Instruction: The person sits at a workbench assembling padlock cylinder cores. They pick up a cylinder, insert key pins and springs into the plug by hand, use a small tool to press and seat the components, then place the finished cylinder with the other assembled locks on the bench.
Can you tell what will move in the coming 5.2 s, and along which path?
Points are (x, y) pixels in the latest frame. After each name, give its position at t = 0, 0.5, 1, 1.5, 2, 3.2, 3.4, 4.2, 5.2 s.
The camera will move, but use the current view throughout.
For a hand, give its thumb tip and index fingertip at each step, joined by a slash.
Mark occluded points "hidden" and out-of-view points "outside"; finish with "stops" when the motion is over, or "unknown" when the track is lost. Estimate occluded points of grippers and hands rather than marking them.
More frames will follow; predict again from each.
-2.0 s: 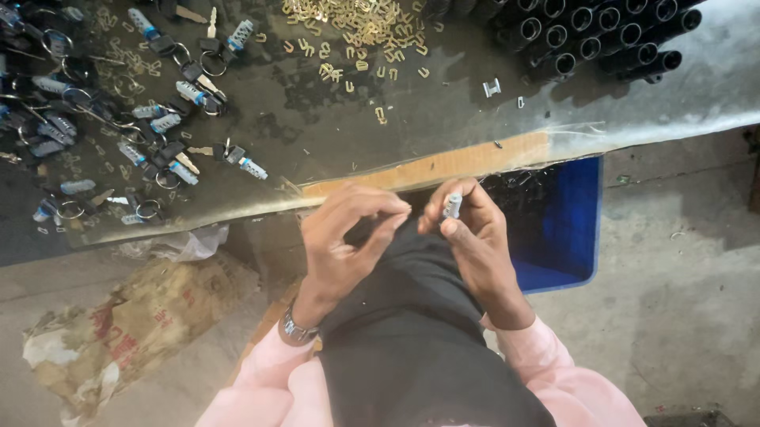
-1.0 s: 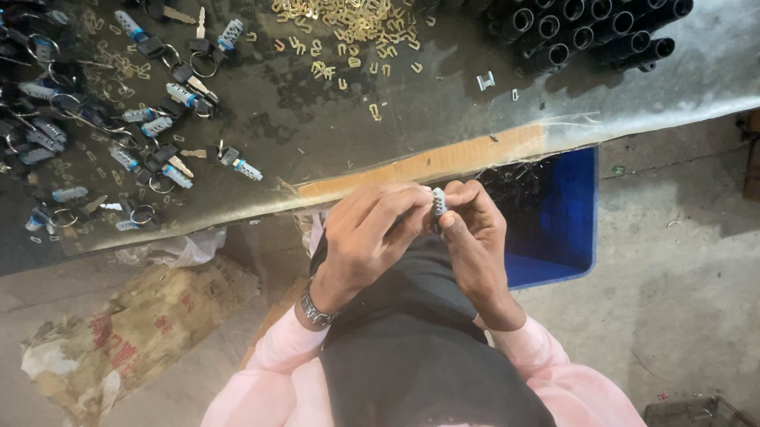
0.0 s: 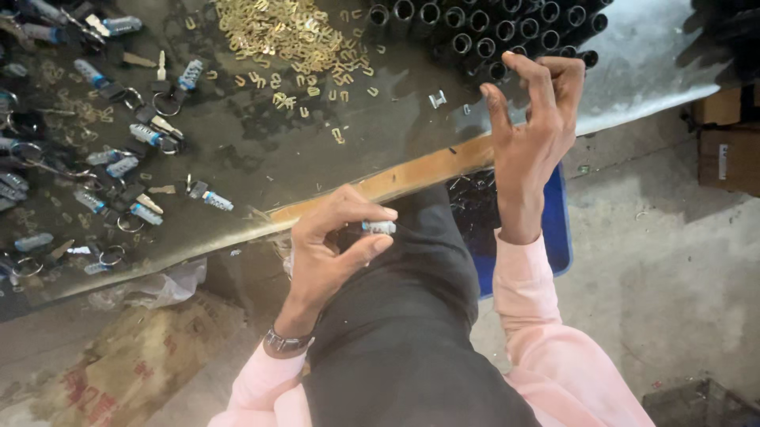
silver lock cylinder with keys: (378, 227) (361, 215) (396, 221) hidden hidden hidden hidden hidden hidden
silver lock cylinder with keys: (211, 198) (211, 198) (211, 198) (211, 198) (205, 198) (432, 205) (422, 210) (411, 212) (403, 215)
black tubular lock housing: (496, 71) (475, 178) (417, 219) (402, 242) hidden hidden hidden hidden hidden
small brass wafer clip: (338, 135) (338, 135) (338, 135) (338, 135) (338, 135) (360, 211) (365, 212) (385, 215) (393, 207)
left hand: (388, 238)/(386, 213) (355, 227)/(375, 225) (384, 228)/(378, 218) (393, 254)/(401, 247) (187, 213)/(202, 189) (349, 211)/(351, 201) (366, 209)/(374, 194) (373, 216)/(376, 203) (384, 215)/(382, 205)
right hand: (480, 86)/(506, 66) (470, 193)/(489, 167) (446, 207)/(432, 211) (415, 219)/(417, 240) (480, 192)/(488, 189) (428, 220)/(405, 211) (425, 210)/(395, 209) (415, 225)/(405, 211) (410, 227)/(409, 217)

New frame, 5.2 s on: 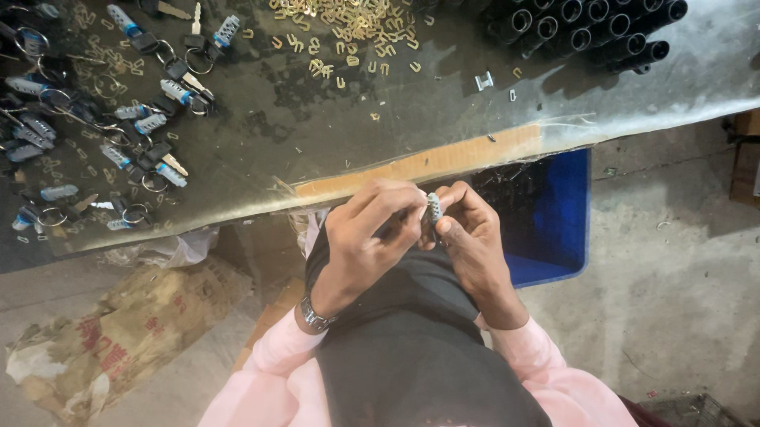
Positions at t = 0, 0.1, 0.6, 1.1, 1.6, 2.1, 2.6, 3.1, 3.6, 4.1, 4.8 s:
silver lock cylinder with keys: (435, 208) (436, 207) (437, 221) (412, 237) (405, 216) (406, 225) (424, 230) (440, 236) hidden hidden hidden
silver lock cylinder with keys: (178, 93) (178, 93) (178, 93) (178, 93) (178, 93) (178, 93) (178, 93) (178, 93) (178, 93) (205, 94) (426, 201)
black tubular lock housing: (543, 30) (543, 30) (543, 30) (543, 30) (543, 30) (531, 208) (479, 230) (466, 236) (466, 230) hidden hidden
left hand: (416, 205)/(417, 195) (420, 209)/(421, 200) (427, 227)/(443, 212) (419, 245)/(417, 228) (398, 223)/(419, 207) (394, 227)/(407, 229) (413, 233)/(422, 228) (424, 239)/(421, 226) (442, 250)/(451, 232) (189, 103)/(200, 87) (402, 192)/(411, 188)
right hand: (441, 221)/(439, 209) (441, 220)/(441, 209) (439, 232)/(449, 220) (532, 117)/(559, 103) (520, 61)/(555, 26) (548, 223)/(532, 190) (509, 215)/(495, 210) (484, 220)/(482, 219) (480, 211)/(471, 231) (523, 200)/(526, 194) (408, 208)/(438, 192)

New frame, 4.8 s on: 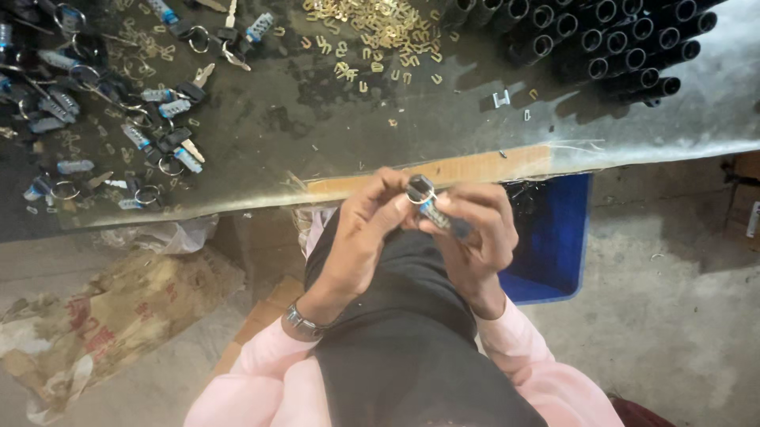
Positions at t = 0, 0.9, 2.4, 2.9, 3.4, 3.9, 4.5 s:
silver lock cylinder with keys: (431, 210) (475, 215) (467, 200) (465, 201) (465, 222) (473, 250) (405, 218)
left hand: (411, 199)/(419, 195) (396, 196)/(392, 175) (433, 211)/(441, 195) (430, 209)/(432, 197) (458, 225)/(461, 220) (471, 255)/(481, 228) (419, 234)/(415, 209)
right hand: (414, 215)/(446, 201) (464, 226)/(482, 200) (476, 212)/(463, 201) (477, 215)/(452, 205) (478, 238)/(469, 227) (475, 257)/(480, 251) (515, 65)/(568, 63)

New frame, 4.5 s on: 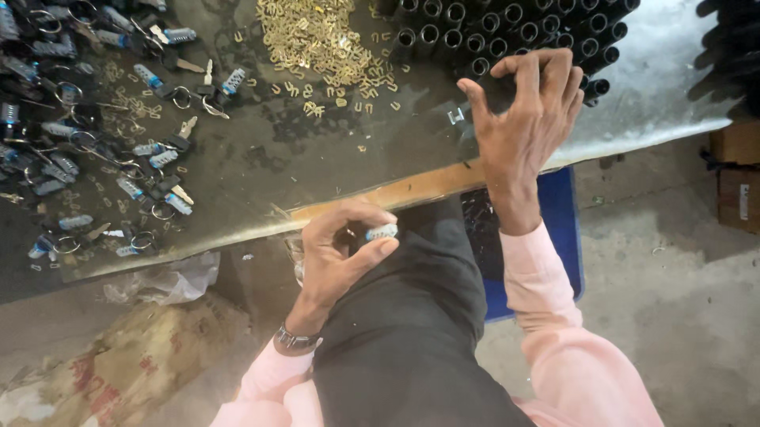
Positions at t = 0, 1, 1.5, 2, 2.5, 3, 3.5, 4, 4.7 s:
silver lock cylinder with keys: (380, 231) (399, 225) (424, 233) hidden hidden hidden hidden hidden hidden
silver lock cylinder with keys: (232, 83) (232, 83) (232, 83) (232, 83) (326, 141) (445, 230) (443, 220) (423, 214) (416, 228)
black tubular lock housing: (479, 68) (456, 219) (448, 235) hidden hidden hidden hidden hidden hidden
left hand: (392, 243)/(386, 220) (389, 232)/(395, 229) (404, 251)/(404, 241) (332, 191)/(339, 181) (327, 165)/(313, 147) (299, 162)/(313, 120) (384, 218)/(373, 177) (385, 226)/(382, 218) (402, 228)/(397, 215)
right hand: (457, 84)/(501, 78) (482, 215)/(468, 203) (456, 210)/(454, 223) (510, 223)/(510, 227) (430, 245)/(442, 220) (422, 237)/(422, 234) (449, 223)/(420, 223) (424, 229)/(423, 208) (418, 241)/(423, 231)

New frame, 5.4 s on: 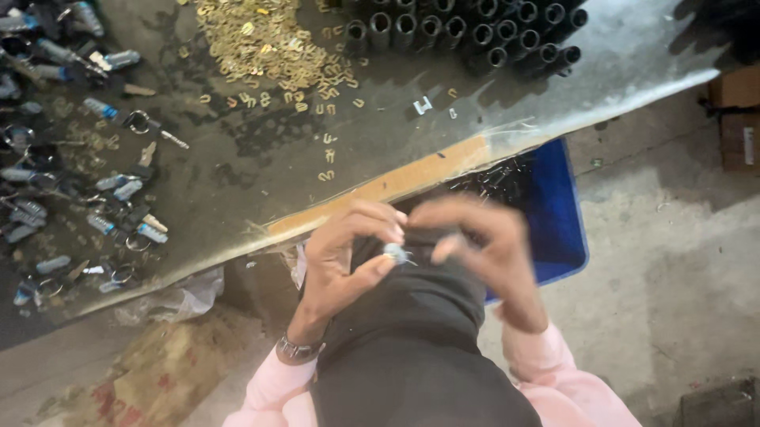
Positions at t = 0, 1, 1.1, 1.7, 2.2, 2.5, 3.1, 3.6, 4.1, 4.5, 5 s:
silver lock cylinder with keys: (102, 109) (102, 109) (102, 109) (102, 109) (102, 109) (102, 109) (441, 204) (411, 228) (400, 233) stops
black tubular lock housing: (495, 59) (463, 230) (439, 235) (421, 243) (478, 237) hidden hidden hidden hidden hidden hidden
left hand: (392, 258)/(389, 236) (376, 247)/(386, 246) (377, 247)/(386, 242) (379, 256)/(373, 248) (356, 260)/(343, 220) (178, 138)/(125, 107) (335, 223)/(307, 188) (331, 230)/(325, 223) (353, 238)/(342, 213) (365, 242)/(363, 231) (375, 243)/(372, 233)
right hand: (442, 255)/(438, 230) (496, 226)/(473, 212) (469, 224)/(448, 222) (427, 219)/(419, 236) (488, 214)/(490, 230) (503, 203)/(508, 207) (396, 218)/(373, 230) (419, 226)/(395, 226) (392, 250)/(396, 232) (402, 250)/(400, 237) (403, 255)/(404, 241)

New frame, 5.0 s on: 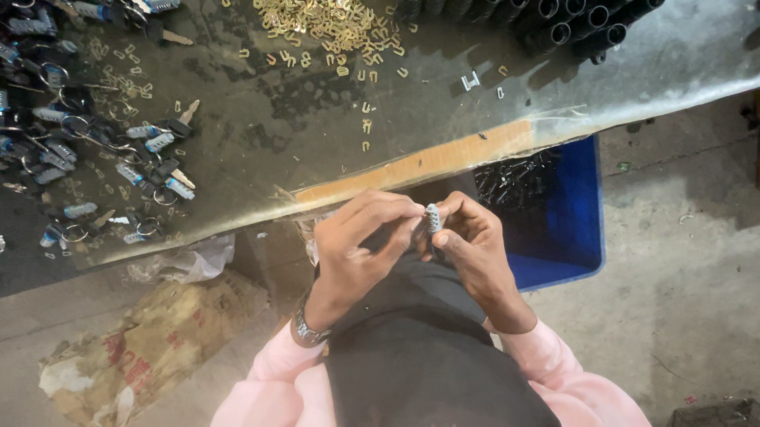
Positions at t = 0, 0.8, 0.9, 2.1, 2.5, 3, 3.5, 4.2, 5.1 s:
silver lock cylinder with keys: (433, 218) (440, 251) (429, 243) (414, 214) (432, 220) hidden hidden hidden hidden
silver lock cylinder with keys: (142, 132) (142, 132) (142, 132) (142, 132) (142, 132) (142, 132) (171, 129) (383, 205) (437, 216)
black tubular lock housing: hidden hidden hidden (467, 209) (456, 220) (459, 238) hidden hidden hidden
left hand: (412, 219)/(412, 209) (439, 259)/(440, 234) (429, 260)/(429, 237) (402, 223)/(414, 225) (416, 226)/(413, 220) (437, 256)/(444, 247) (185, 144)/(169, 118) (378, 231)/(374, 225) (378, 204)/(373, 196)
right hand: (436, 235)/(437, 222) (460, 251)/(461, 225) (489, 222)/(491, 192) (493, 192)/(473, 198) (470, 194)/(461, 211) (466, 208)/(467, 231) (520, 193)/(517, 191) (401, 194)/(366, 197) (432, 231)/(438, 205)

